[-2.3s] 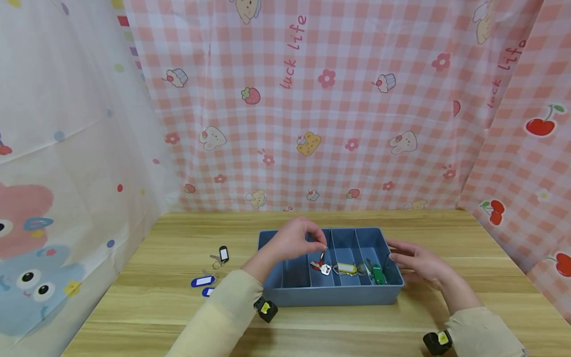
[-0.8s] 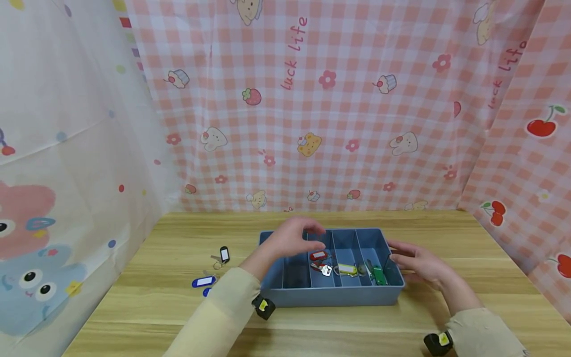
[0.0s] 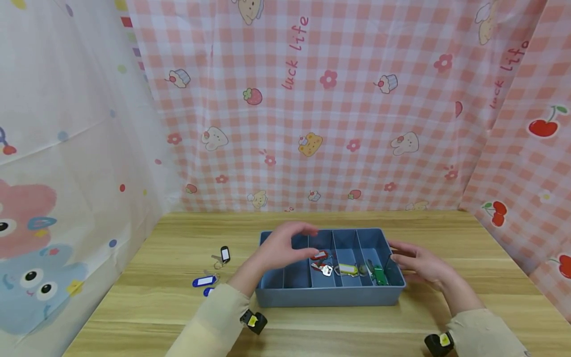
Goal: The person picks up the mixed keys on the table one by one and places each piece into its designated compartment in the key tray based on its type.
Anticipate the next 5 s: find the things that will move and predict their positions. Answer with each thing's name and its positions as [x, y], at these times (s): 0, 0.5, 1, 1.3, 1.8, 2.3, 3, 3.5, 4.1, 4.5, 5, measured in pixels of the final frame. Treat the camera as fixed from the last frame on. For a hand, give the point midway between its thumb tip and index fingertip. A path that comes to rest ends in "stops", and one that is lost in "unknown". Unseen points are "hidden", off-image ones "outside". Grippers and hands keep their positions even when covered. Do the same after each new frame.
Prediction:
key with blue tag: [209, 292] [209, 292] [209, 292] [209, 292] [209, 292] [209, 292] [209, 292] [209, 292] [227, 289] stops
left hand: [316, 239] [305, 239] [288, 241] [278, 243] [253, 243] [235, 250] [231, 267] [232, 275] [231, 282] stops

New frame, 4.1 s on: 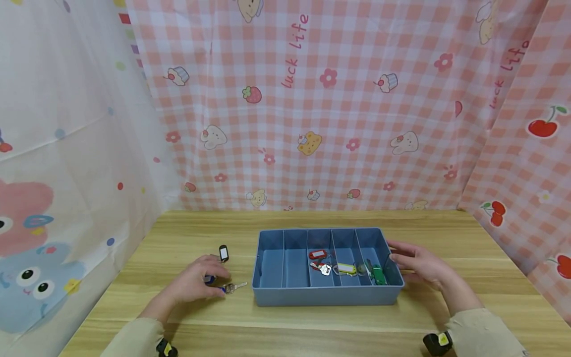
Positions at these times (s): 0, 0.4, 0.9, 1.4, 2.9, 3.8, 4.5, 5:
key with blue tag: [225, 290] [225, 289] [227, 290] [227, 290] [227, 284] [230, 267] [232, 255] [239, 246]
left hand: [230, 281] [230, 282] [230, 283] [230, 281] [230, 266] [230, 252] [232, 238] [239, 231]

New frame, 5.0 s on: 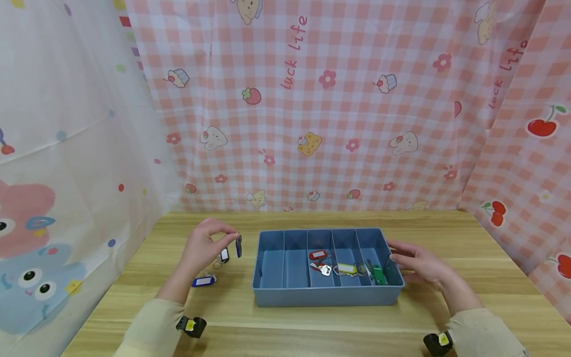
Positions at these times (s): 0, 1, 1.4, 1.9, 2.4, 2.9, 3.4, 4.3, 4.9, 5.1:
key with blue tag: [238, 246] [262, 240] [270, 238] [283, 236] [289, 236] [293, 239] [294, 245] [294, 249] [295, 256] [295, 257]
left hand: [239, 232] [264, 225] [270, 224] [283, 221] [291, 220] [294, 225] [297, 232] [297, 236] [296, 234] [296, 231]

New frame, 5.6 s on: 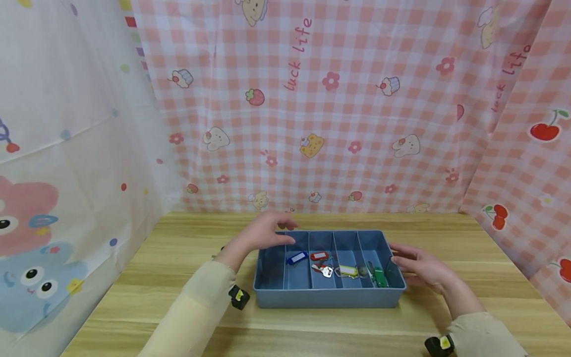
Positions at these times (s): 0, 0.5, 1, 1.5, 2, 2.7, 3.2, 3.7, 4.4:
left hand: [295, 231] [288, 229] [280, 231] [269, 238] [254, 243] [237, 251] [227, 257] [222, 265] [221, 272]

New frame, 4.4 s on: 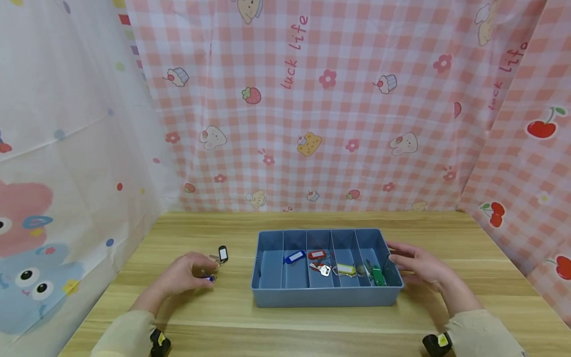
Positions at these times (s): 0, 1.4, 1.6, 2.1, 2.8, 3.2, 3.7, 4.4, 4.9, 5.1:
key with blue tag: [209, 280] [206, 279] [201, 285] [199, 285] [200, 284] [204, 283] [215, 280] [227, 269] [230, 255] [233, 252]
left hand: [218, 271] [217, 274] [216, 274] [213, 273] [213, 271] [217, 269] [224, 265] [229, 254] [231, 241] [233, 237]

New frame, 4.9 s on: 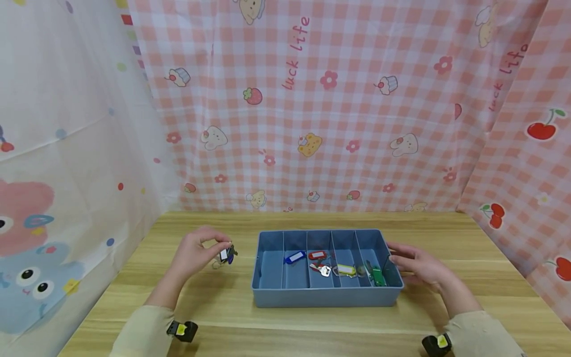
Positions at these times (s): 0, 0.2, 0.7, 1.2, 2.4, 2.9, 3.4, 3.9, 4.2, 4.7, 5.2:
key with blue tag: [231, 255] [234, 252] [244, 246] [256, 244] [290, 255] [292, 262] stops
left hand: [231, 241] [234, 237] [244, 232] [256, 229] [291, 241] [295, 247] [296, 249] [296, 250] [296, 249] [295, 246] [291, 247]

